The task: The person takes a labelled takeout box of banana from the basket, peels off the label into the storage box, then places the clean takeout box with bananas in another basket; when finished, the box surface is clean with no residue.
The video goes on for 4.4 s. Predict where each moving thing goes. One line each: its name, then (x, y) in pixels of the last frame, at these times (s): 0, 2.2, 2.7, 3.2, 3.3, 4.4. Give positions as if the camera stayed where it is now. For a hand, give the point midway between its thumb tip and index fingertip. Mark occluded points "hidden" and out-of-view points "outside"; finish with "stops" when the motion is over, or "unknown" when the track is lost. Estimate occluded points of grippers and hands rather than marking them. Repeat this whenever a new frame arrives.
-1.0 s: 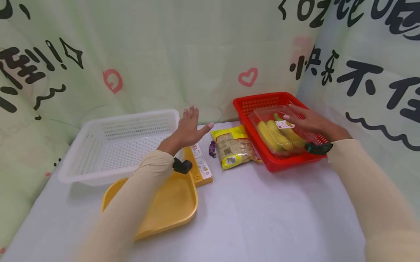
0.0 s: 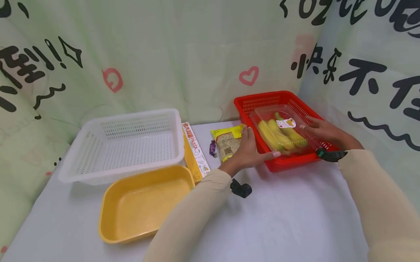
clear plastic box of bananas: (282, 131) hidden hidden (278, 115) (277, 115) (248, 147)
white banana label sticker: (285, 123) hidden hidden (284, 104) (284, 104) (252, 135)
left hand: (268, 138) (273, 145) (272, 144) (264, 129) (263, 126) (223, 133)

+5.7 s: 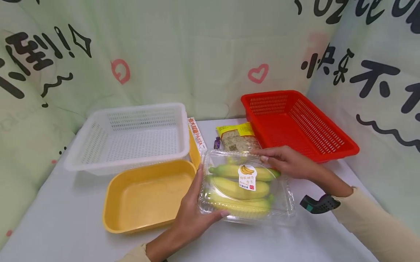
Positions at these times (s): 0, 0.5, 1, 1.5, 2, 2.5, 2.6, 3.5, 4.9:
clear plastic box of bananas: (244, 188) (237, 191) (235, 196) (241, 199) stops
white banana label sticker: (247, 178) (240, 180) (239, 186) (243, 189) (243, 190) (243, 190) (243, 190) stops
left hand: (220, 186) (212, 188) (212, 195) (217, 200) stops
right hand: (261, 158) (253, 161) (251, 165) (254, 169) (254, 165) (245, 178) (244, 178) (246, 184) (252, 177)

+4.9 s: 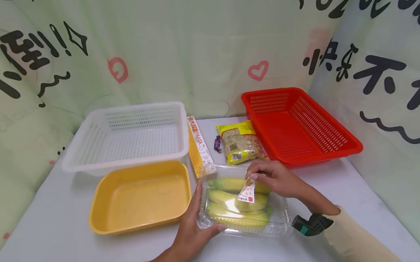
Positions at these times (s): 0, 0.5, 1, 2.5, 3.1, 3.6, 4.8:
white banana label sticker: (247, 191) (249, 190) (258, 178) (229, 175) (192, 181) (174, 183) (171, 187)
left hand: (217, 202) (218, 202) (218, 203) (199, 190) (173, 188) (147, 191) (117, 203)
right hand: (253, 177) (255, 177) (259, 169) (234, 169) (202, 175) (185, 177) (182, 181)

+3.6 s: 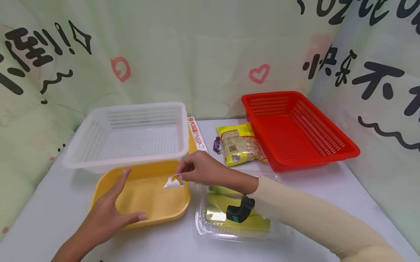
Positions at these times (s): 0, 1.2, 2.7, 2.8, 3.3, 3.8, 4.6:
white banana label sticker: (173, 182) (170, 186) (181, 191) stops
left hand: (146, 190) (116, 200) (133, 198) (148, 199) (207, 205) (214, 205) (219, 202)
right hand: (184, 177) (181, 181) (216, 175) (223, 174) (261, 174) (282, 186) (282, 205)

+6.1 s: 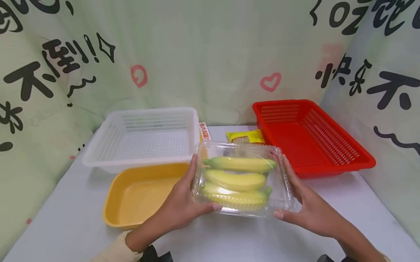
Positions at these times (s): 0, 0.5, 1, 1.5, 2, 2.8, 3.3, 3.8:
clear plastic box of bananas: (241, 179) (224, 157) (207, 148) (188, 136) (171, 133) (160, 128) (156, 135) (157, 137)
left hand: (212, 177) (197, 158) (183, 146) (164, 136) (147, 132) (137, 127) (136, 132) (139, 140)
right hand: (280, 182) (263, 162) (246, 147) (225, 135) (207, 129) (195, 124) (191, 130) (189, 135)

